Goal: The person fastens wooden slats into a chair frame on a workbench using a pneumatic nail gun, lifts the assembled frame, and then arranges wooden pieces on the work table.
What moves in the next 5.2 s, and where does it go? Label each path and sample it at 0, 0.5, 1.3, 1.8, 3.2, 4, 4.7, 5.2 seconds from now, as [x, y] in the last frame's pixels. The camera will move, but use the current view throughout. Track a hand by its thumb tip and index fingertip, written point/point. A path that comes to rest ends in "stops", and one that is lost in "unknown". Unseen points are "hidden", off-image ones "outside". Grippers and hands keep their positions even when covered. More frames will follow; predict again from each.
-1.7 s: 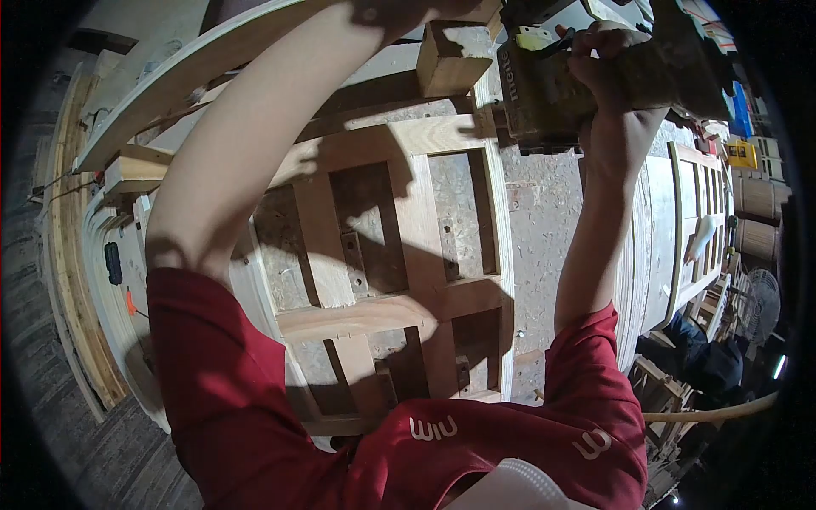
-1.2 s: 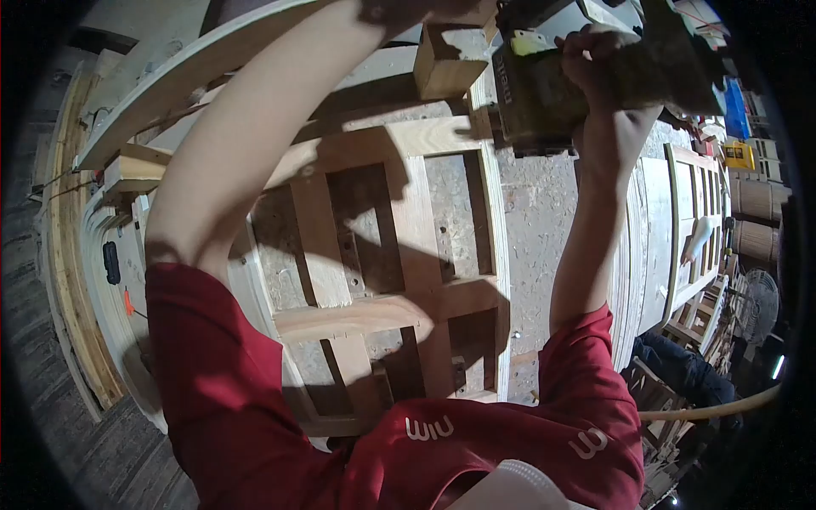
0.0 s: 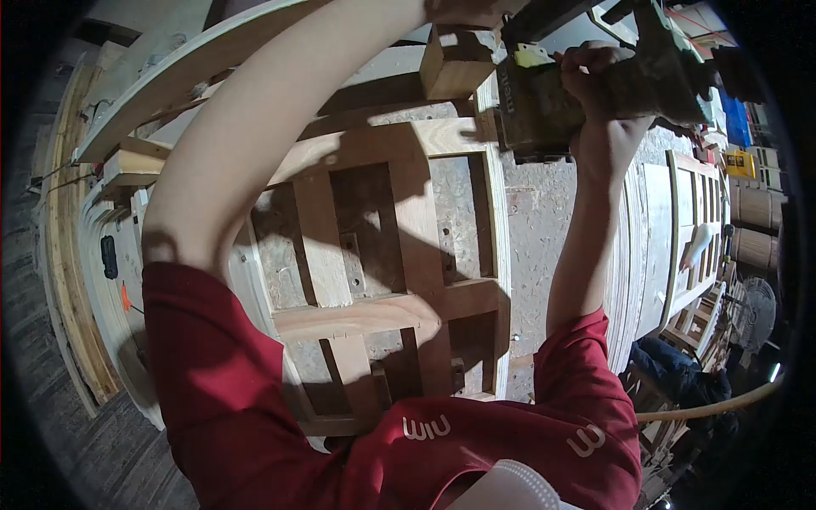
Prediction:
yellow-green pneumatic nail gun: [597, 89] [590, 91] [642, 223] outside [28, 287] [41, 265] [49, 244] [50, 245]
left hand: outside outside [400, 20]/outside [188, 380]/[177, 371] [90, 160]/[94, 147] [94, 156]/[97, 149] stops
right hand: [568, 77]/[590, 70] [563, 73]/[570, 63] [615, 215]/[646, 219] outside [37, 288]/[26, 290] [47, 260]/[37, 263] [52, 239]/[43, 241] [51, 238]/[41, 240]

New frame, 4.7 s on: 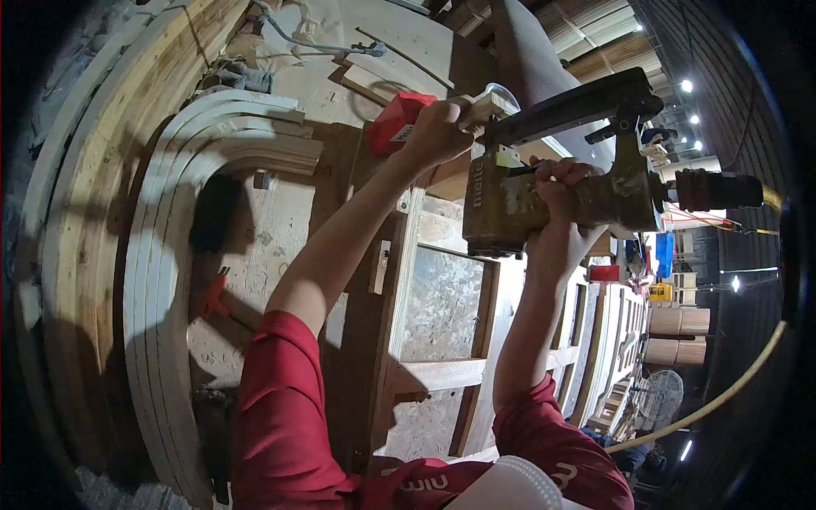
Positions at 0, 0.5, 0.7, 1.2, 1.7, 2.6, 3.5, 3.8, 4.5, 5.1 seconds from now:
yellow-green pneumatic nail gun: [555, 191] [551, 192] [550, 193] [548, 193] [544, 197] [548, 206] [536, 197] [535, 200] [526, 198] [528, 197]
left hand: [482, 127]/[473, 113] [481, 128]/[477, 109] [478, 127]/[475, 108] [482, 129]/[475, 112] [479, 128]/[476, 111] [486, 131]/[476, 122] [462, 82]/[474, 113] [463, 82]/[469, 118] [463, 84]/[468, 115] [463, 92]/[464, 106]
right hand: [542, 184]/[569, 181] [541, 179]/[571, 177] [539, 182]/[568, 180] [537, 184]/[570, 182] [539, 184]/[569, 182] [544, 196]/[576, 191] [534, 186]/[560, 182] [527, 192]/[559, 185] [519, 189]/[545, 184] [524, 184]/[548, 181]

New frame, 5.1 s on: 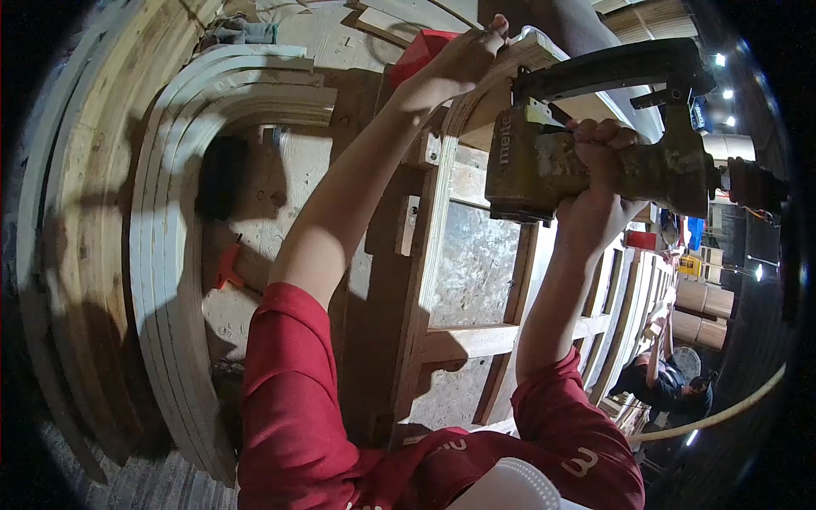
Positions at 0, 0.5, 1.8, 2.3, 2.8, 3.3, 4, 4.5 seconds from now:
yellow-green pneumatic nail gun: [587, 159] [605, 268] [576, 410] [574, 413] [560, 402] stops
left hand: [500, 29]/[501, 46] [499, 32]/[494, 53] [563, 427]/[576, 398] [575, 442]/[584, 406] [562, 380]/[558, 381] [575, 392]/[571, 396] [574, 387]/[560, 394] [569, 381]/[562, 392]
right hand: [582, 142]/[612, 143] [579, 276]/[603, 274] [576, 417]/[568, 414] [559, 415]/[580, 388] [560, 421]/[568, 397] stops

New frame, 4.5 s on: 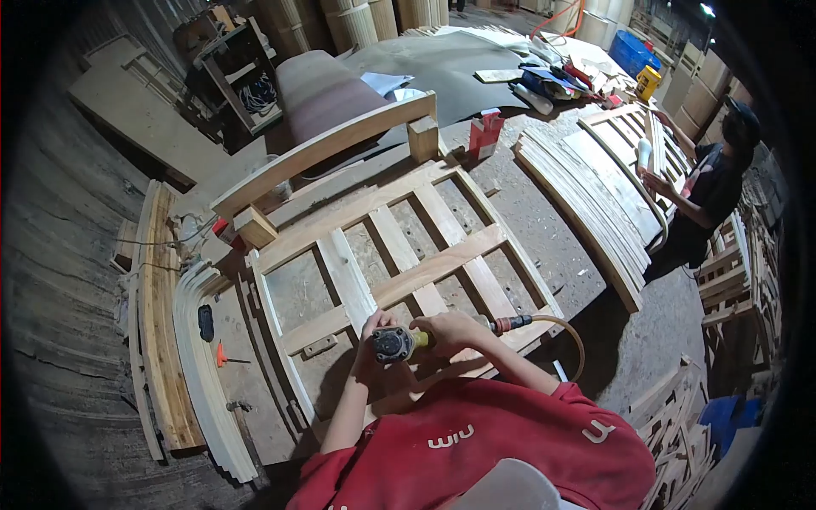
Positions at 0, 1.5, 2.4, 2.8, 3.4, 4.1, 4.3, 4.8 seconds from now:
yellow-green pneumatic nail gun: [411, 340] [451, 81] [435, 81] [434, 82] [445, 154] [214, 204] [195, 211] [197, 209]
left hand: [377, 313]/[384, 326] [342, 237]/[329, 226] [338, 238]/[326, 227] [338, 238]/[326, 227] [338, 240]/[327, 229] [222, 248]/[250, 240] [200, 244]/[220, 237] [203, 238]/[221, 237]
right hand: [422, 357]/[415, 327] [443, 75]/[457, 86] [424, 72]/[437, 79] [422, 73]/[437, 81] [432, 150]/[451, 164] [193, 192]/[206, 205] [173, 201]/[185, 203] [180, 197]/[196, 198]

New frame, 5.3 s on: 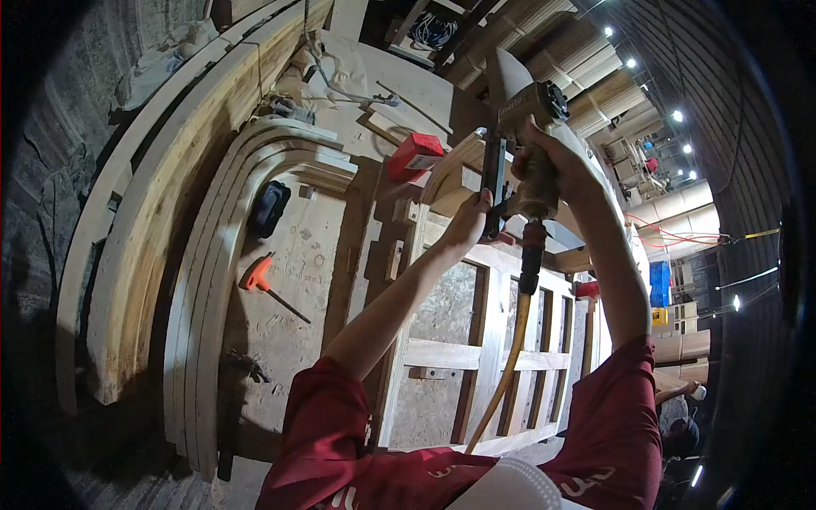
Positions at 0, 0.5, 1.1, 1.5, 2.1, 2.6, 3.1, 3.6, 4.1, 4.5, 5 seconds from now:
yellow-green pneumatic nail gun: [528, 158] [529, 161] [504, 405] [527, 459] [579, 493] outside [312, 419] [319, 416] [325, 426] stops
slatted wooden chair frame: [497, 319] [497, 319] [497, 319] [497, 319] [497, 319] [497, 319] [497, 319] [497, 319] [497, 319] [497, 319] [494, 335]
left hand: [488, 187]/[497, 207] [486, 195]/[493, 213] [478, 435]/[475, 430] [485, 465]/[481, 461] [530, 497]/[516, 477] outside [280, 430]/[264, 423] [297, 409]/[279, 391] [490, 362]/[477, 361] [528, 269]/[521, 251] [534, 274]/[519, 264]
right hand: [529, 118]/[523, 142] [526, 134]/[522, 149] [519, 439]/[516, 404] [525, 478]/[529, 454] outside/[567, 496] outside [430, 484]/[432, 480] [410, 503]/[417, 499] [478, 449]/[481, 447] [469, 455]/[466, 457] [472, 446]/[472, 443]

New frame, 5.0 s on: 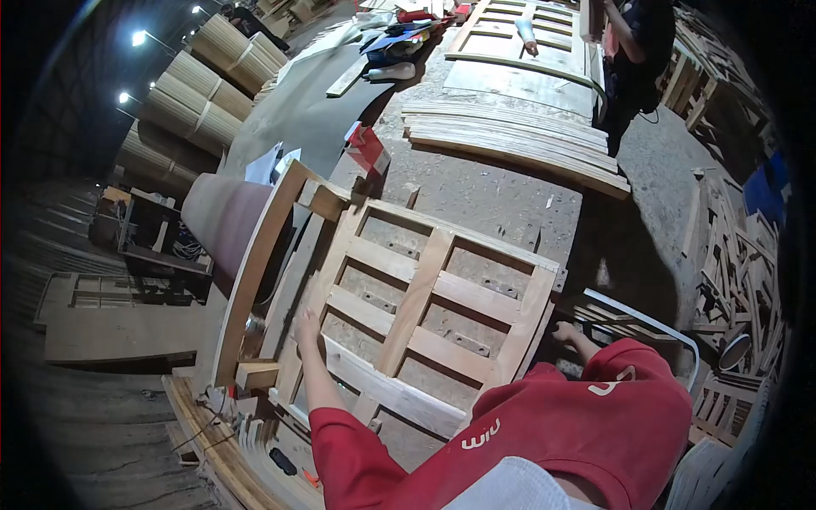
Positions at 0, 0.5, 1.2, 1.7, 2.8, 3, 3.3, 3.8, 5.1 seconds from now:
slatted wooden chair frame: [389, 329] [386, 322] [387, 322] [360, 326] [370, 460] [370, 463] [365, 411] [357, 382] [596, 460]
left hand: [310, 309]/[307, 314] [310, 314]/[304, 313] [312, 321]/[300, 315] [281, 320]/[265, 315] [237, 451]/[198, 452] [240, 454]/[198, 453] [240, 454]/[196, 453] outside unknown
right hand: [550, 336]/[554, 326] [574, 343]/[576, 345] [580, 335]/[581, 338] [559, 336]/[559, 339] [523, 323]/[513, 306] [465, 294]/[471, 228] [414, 292]/[414, 230] [416, 293]/[415, 229] [686, 372]/[692, 357]

